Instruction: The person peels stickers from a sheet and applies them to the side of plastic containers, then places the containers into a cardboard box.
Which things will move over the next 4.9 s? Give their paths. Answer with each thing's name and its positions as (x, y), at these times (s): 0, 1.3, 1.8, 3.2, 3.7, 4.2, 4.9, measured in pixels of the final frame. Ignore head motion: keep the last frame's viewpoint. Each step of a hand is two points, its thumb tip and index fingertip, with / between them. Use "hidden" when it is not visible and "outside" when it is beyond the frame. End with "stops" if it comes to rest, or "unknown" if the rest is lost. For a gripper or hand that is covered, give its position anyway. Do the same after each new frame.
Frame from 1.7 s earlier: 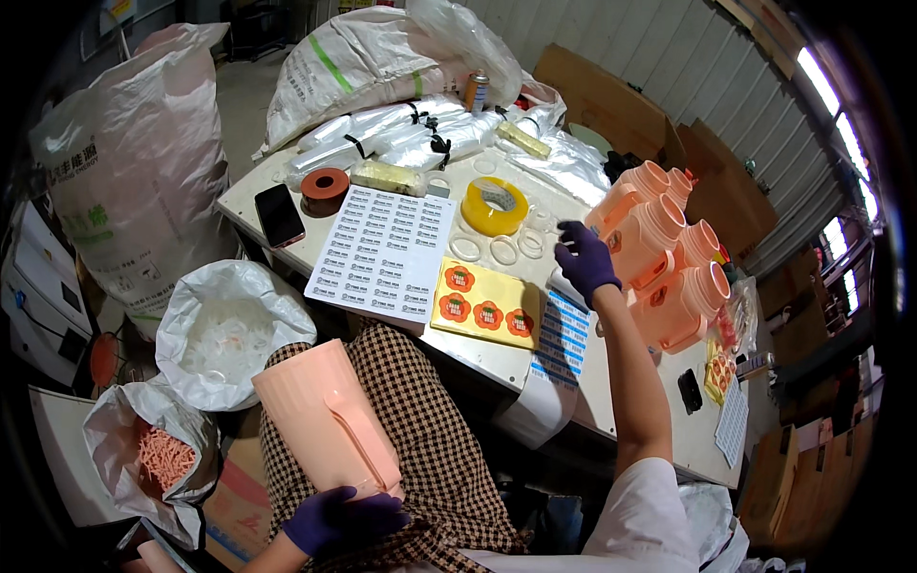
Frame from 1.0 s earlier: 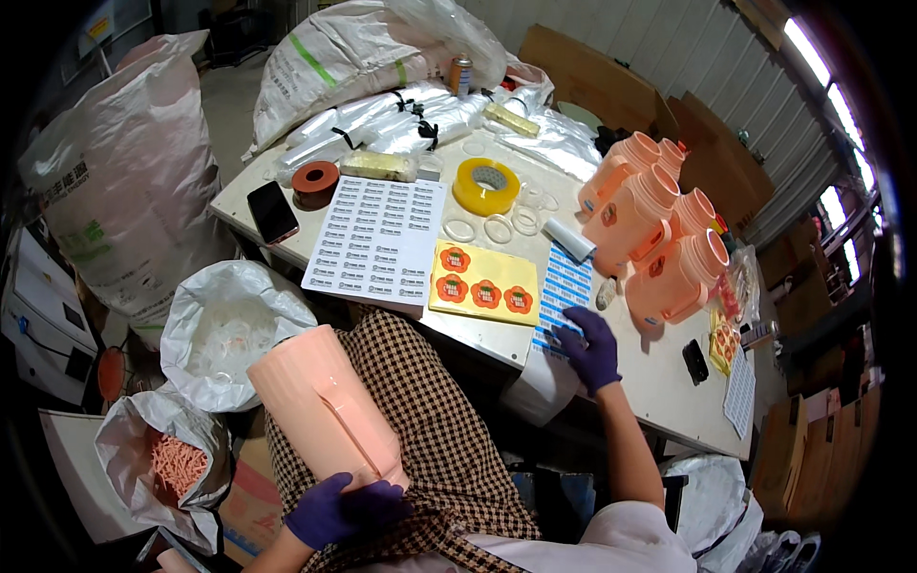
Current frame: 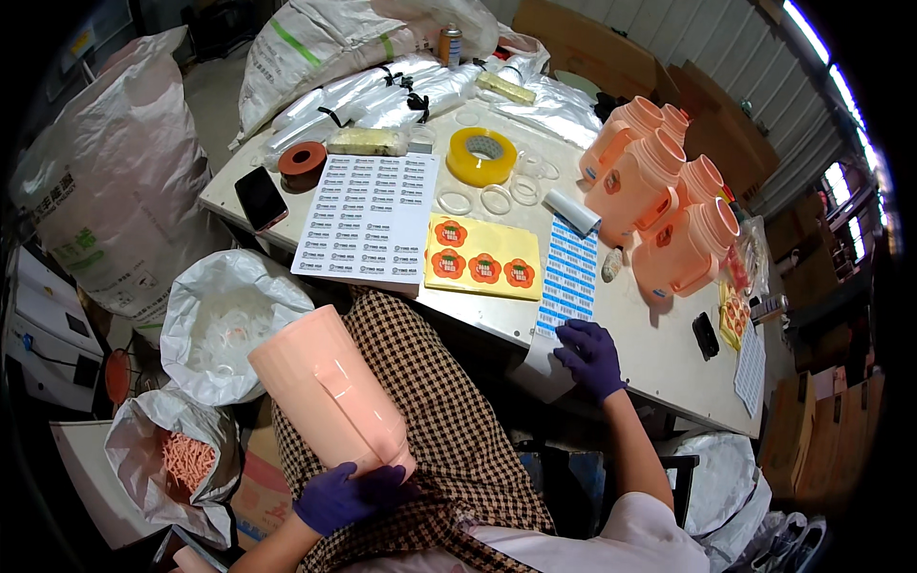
pink plastic jug: (332, 394) (358, 401) (358, 402) (353, 438) (353, 438) (353, 438) (348, 429)
orange flower sticker: (450, 233) (450, 233) (450, 233) (450, 233) (447, 232) (423, 317) (355, 440)
small blue and white sticker: (557, 335) (356, 346) (342, 343) hidden hidden hidden hidden
left hand: (382, 489)/(415, 479) (360, 457)/(407, 469) (365, 462)/(400, 471) (449, 354)/(447, 301) (446, 314)/(453, 292) (346, 286)/(367, 252) (331, 428)/(296, 377)
right hand: (560, 350)/(562, 331) (374, 339)/(373, 329) (347, 339)/(352, 323) (558, 261)/(553, 232) (466, 261)/(460, 243) (468, 336)/(446, 310) (416, 460)/(379, 445)

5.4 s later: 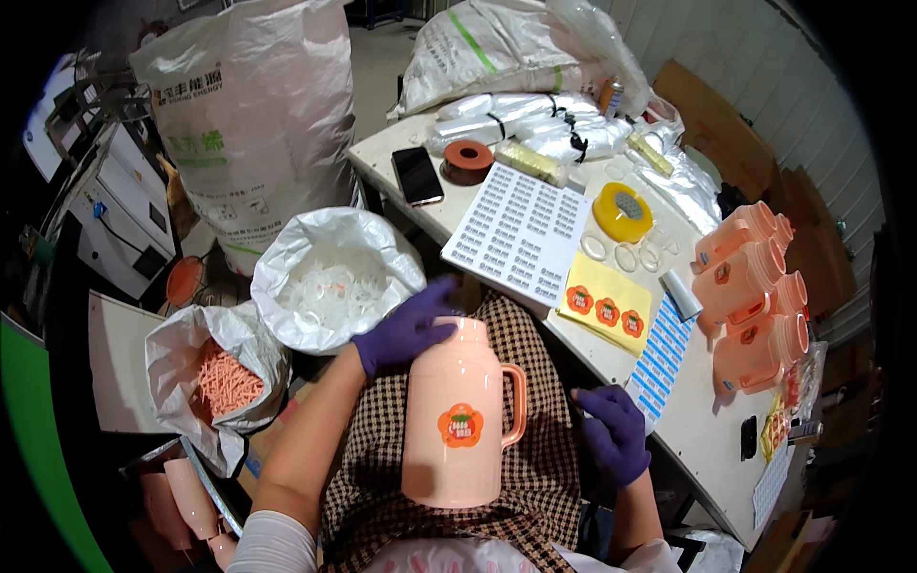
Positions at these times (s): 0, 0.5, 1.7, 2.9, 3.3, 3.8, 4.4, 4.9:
pink plastic jug: (456, 415) (458, 428) (460, 417) (589, 494) (736, 439) (735, 327) hidden hidden
pink plastic jug: hidden hidden hidden hidden hidden hidden (256, 565) outside
black text label: hidden (543, 271) (468, 393) hidden hidden hidden hidden hidden
left hand: (454, 330)/(460, 303) (492, 319)/(461, 341) (463, 380)/(451, 313) (560, 489)/(600, 408) (513, 424)/(529, 396) (285, 406)/(286, 393) (239, 554)/(224, 558) (247, 555)/(237, 553)
right hand: (582, 425)/(580, 396) (547, 272)/(549, 265) (496, 420)/(478, 394) (633, 498)/(641, 478) (707, 452)/(711, 463) (701, 346)/(712, 349) (646, 353)/(643, 343) (567, 414)/(562, 411)

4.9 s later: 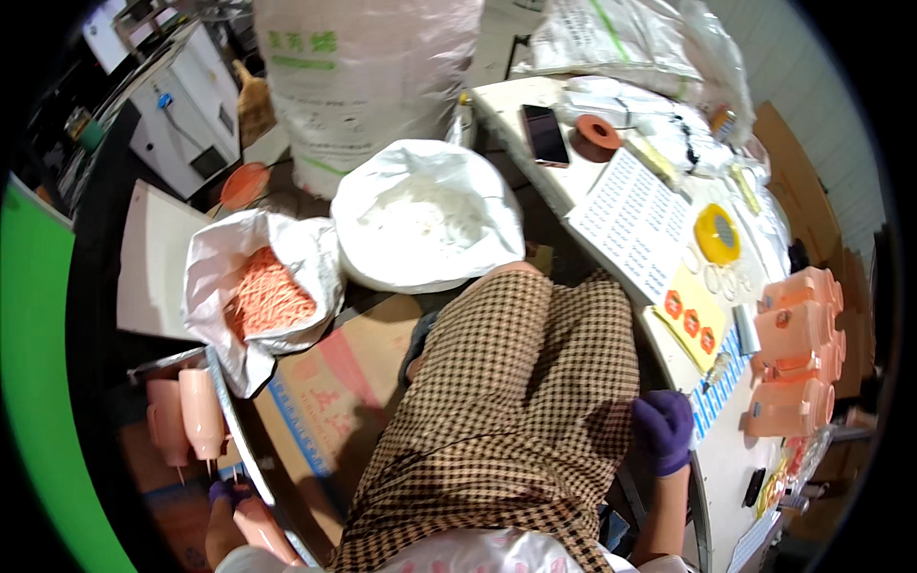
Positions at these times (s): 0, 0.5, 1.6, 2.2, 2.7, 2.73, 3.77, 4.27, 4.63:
pink plastic jug: (261, 527) (399, 335) (374, 314) (298, 301) (433, 346) (435, 346) (416, 351) (515, 353) (518, 354)
small blue and white sticker: hidden hidden hidden hidden hidden hidden hidden (687, 417) (673, 399)
translucent plastic ring: (691, 261) (691, 261) (691, 261) (685, 257) (557, 344) (517, 358) hidden hidden hidden
left hand: (241, 483)/(231, 479) (414, 431)/(378, 414) (388, 337)/(355, 301) (314, 320)/(261, 274) (467, 369)/(453, 323) (467, 370)/(453, 323) (470, 402)/(471, 329) (489, 455)/(513, 461) (494, 416)/(520, 449)
right hand: (638, 409)/(639, 405) (450, 406)/(449, 345) (393, 396)/(355, 337) (701, 277)/(693, 263) (552, 379)/(549, 347) (530, 387)/(524, 359) (492, 423)/(488, 400) (681, 425)/(693, 421) (676, 403)/(684, 401)

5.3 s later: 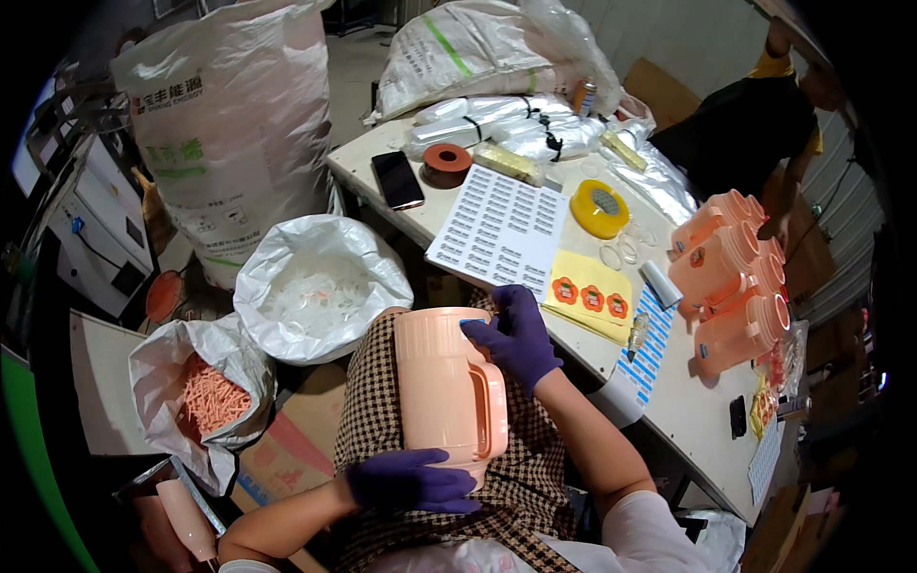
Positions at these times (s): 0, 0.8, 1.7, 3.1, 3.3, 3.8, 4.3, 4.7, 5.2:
pink plastic jug: (449, 394) (445, 423) (446, 419) (454, 413) (454, 413) (454, 413) (448, 416) (449, 413) (508, 415)
small knife with wrapped handle: (638, 332) (638, 332) (638, 332) (636, 296) (537, 282) (532, 262) (573, 295) (601, 319) (635, 351)
orange flower sticker: (565, 291) (561, 282) (482, 439) hidden hidden hidden hidden hidden hidden
black text label: hidden hidden hidden hidden (530, 280) (522, 261) (461, 397) (462, 392) (472, 432)
left hand: (429, 467)/(472, 493) (379, 332)/(411, 323) (385, 318)/(422, 307) (483, 295)/(491, 275) (484, 290)/(497, 275) (493, 286)/(499, 277) (442, 351)/(440, 313) (454, 385)/(446, 329) (472, 365)/(470, 332)
right hand: (472, 323)/(491, 304) (563, 279)/(568, 273) (490, 421)/(475, 355) (624, 309)/(625, 277) (549, 289)/(547, 264) (541, 267)/(534, 252) (502, 426)/(482, 399) (492, 426)/(472, 396) (579, 394)/(600, 334)

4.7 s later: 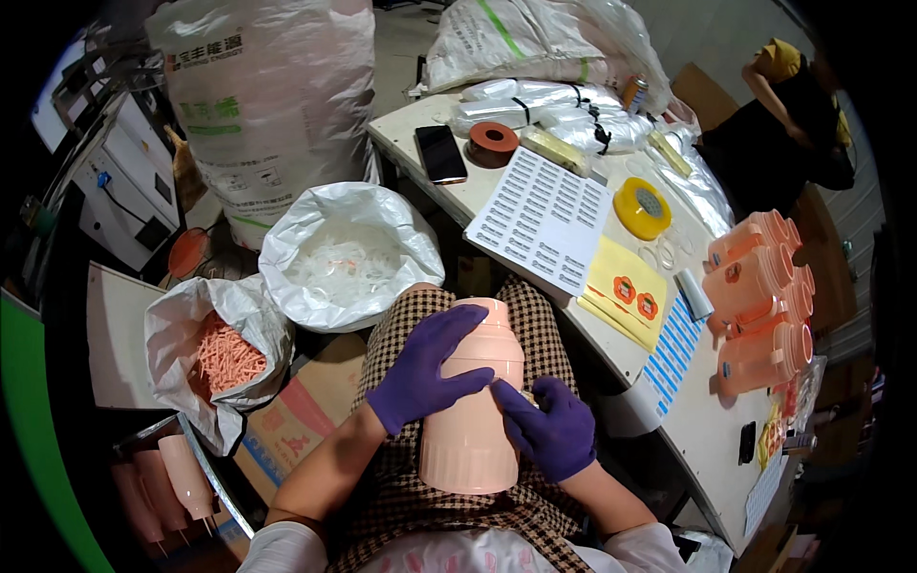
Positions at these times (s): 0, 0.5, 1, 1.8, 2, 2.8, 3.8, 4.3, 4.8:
pink plastic jug: (473, 401) (538, 411) (710, 431) hidden hidden hidden (811, 321) stops
pink plastic jug: hidden hidden hidden outside outside (327, 405) (162, 339) (299, 377) (343, 381)
small knife with wrapped handle: (633, 317) (664, 356) stops
black text label: (489, 380) (494, 424) hidden hidden hidden hidden hidden hidden hidden
translucent plastic ring: (648, 258) (648, 258) (648, 258) hidden hidden hidden hidden (675, 259) (371, 399)
left hand: (480, 371)/(478, 313) (503, 353)/(504, 318) (520, 342)/(534, 337) (235, 530)/(230, 530) (266, 436)/(259, 433) (350, 434)/(330, 385) (132, 348)/(81, 341) (321, 403)/(281, 351) (394, 420)/(380, 354)
right hand: (514, 418)/(498, 386) (604, 396)/(632, 336) (691, 453)/(704, 438) (623, 338)/(629, 321) (599, 344)/(598, 320) (435, 456)/(411, 431) (613, 279)/(608, 263) (670, 255)/(672, 254) (387, 422)/(370, 409)

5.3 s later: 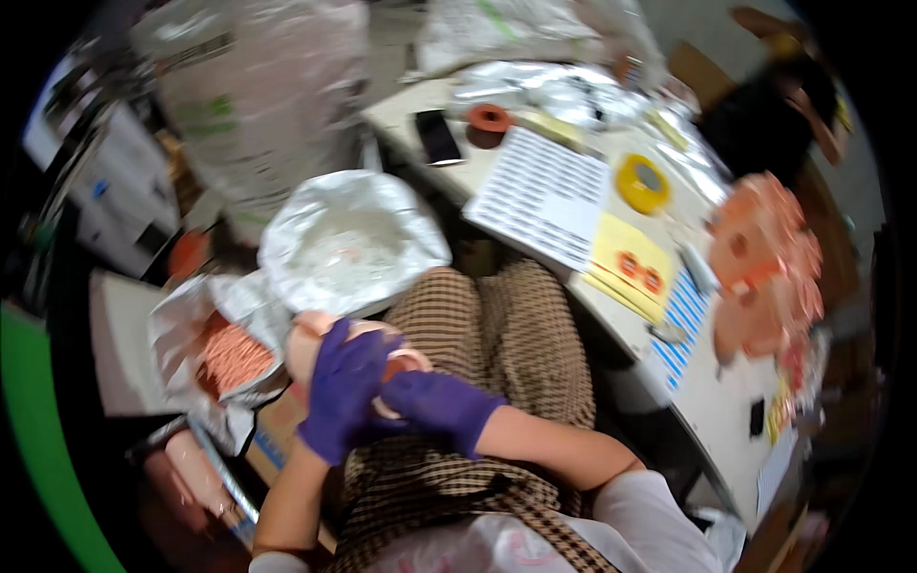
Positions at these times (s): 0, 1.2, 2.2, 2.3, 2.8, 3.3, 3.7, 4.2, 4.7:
pink plastic jug: (351, 365) (453, 352) (480, 346) (425, 389) (489, 390) stops
small blue and white sticker: hidden (663, 375) (492, 257) hidden hidden hidden hidden hidden hidden
left hand: (408, 393)/(398, 352) (449, 450)/(491, 459) (462, 420)/(507, 430) (390, 387)/(402, 304) (410, 268)/(429, 241) (588, 287)/(597, 272) (577, 291)/(598, 280) (595, 289)/(612, 272) (596, 304)/(625, 285)
right hand: (393, 415)/(378, 405) (662, 384)/(672, 381) (550, 291)/(575, 260) (594, 306)/(611, 281) (658, 344)/(650, 324) (635, 300)/(635, 287) (637, 277)/(630, 267) (626, 273)/(618, 270) (733, 232)/(733, 215)

